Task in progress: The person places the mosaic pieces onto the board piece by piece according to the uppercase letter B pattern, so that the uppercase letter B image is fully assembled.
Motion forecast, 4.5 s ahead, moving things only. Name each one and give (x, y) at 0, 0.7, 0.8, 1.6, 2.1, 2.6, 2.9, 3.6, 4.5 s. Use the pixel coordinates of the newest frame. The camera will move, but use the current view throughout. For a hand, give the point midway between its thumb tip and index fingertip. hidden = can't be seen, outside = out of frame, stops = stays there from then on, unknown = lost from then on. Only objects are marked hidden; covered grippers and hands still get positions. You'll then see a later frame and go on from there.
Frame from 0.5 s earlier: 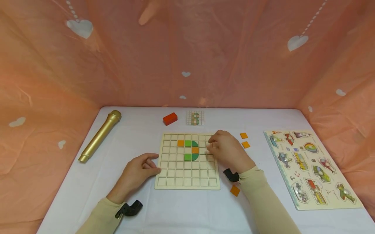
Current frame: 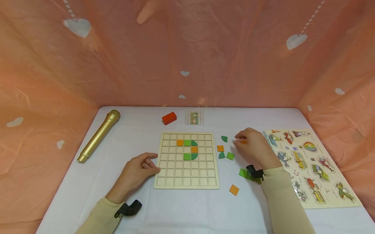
light green square tile: (230, 156) (230, 156) (230, 156) (230, 155) (230, 155) (223, 151) (197, 150) (180, 149) (180, 150)
right hand: (232, 140) (228, 153) (227, 153) (227, 156) (229, 157) (222, 153) (196, 151) (177, 150) (181, 149)

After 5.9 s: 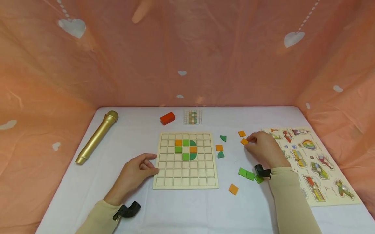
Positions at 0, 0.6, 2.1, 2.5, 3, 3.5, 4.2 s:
orange square tile: (244, 142) (243, 143) (178, 156) stops
right hand: (244, 144) (243, 144) (179, 157) (178, 158) (177, 158) (177, 159) (202, 152)

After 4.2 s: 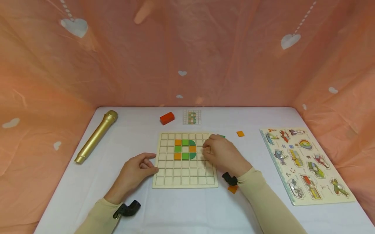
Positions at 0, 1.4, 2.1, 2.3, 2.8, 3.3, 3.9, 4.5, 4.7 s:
light green square tile: hidden (259, 177) (204, 159) (188, 158) (178, 162) stops
right hand: (201, 152) (255, 179) (202, 162) (186, 161) (175, 164) (175, 164) (176, 165) (184, 158) (203, 147)

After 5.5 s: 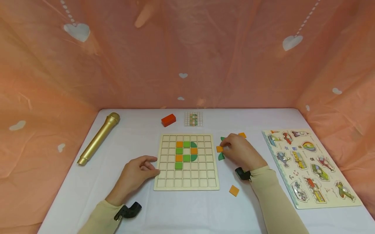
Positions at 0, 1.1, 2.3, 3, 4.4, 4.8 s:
orange square tile: (220, 149) (189, 164) stops
dark green quarter-circle tile: (221, 157) (221, 157) (221, 157) (221, 157) (214, 155) (196, 160)
right hand: (221, 149) (190, 165) (189, 164) (215, 152) (211, 157) (193, 163)

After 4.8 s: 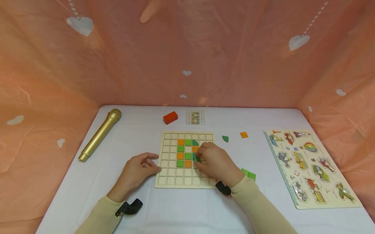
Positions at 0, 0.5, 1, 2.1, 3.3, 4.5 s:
orange square tile: (244, 135) (244, 135) (244, 135) (244, 135) (244, 135) (182, 167)
right hand: (195, 161) (193, 165) (193, 166) (204, 154) (243, 136) (183, 169)

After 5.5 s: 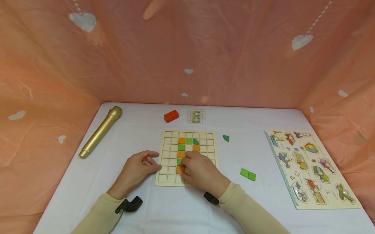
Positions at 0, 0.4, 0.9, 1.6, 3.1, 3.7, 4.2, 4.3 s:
light green square tile: (252, 176) (252, 176) (252, 176) (252, 176) (252, 175) (210, 166) (181, 176) (180, 177)
right hand: (181, 171) (181, 172) (181, 171) (188, 165) (250, 177) (209, 169) (180, 177) (179, 177)

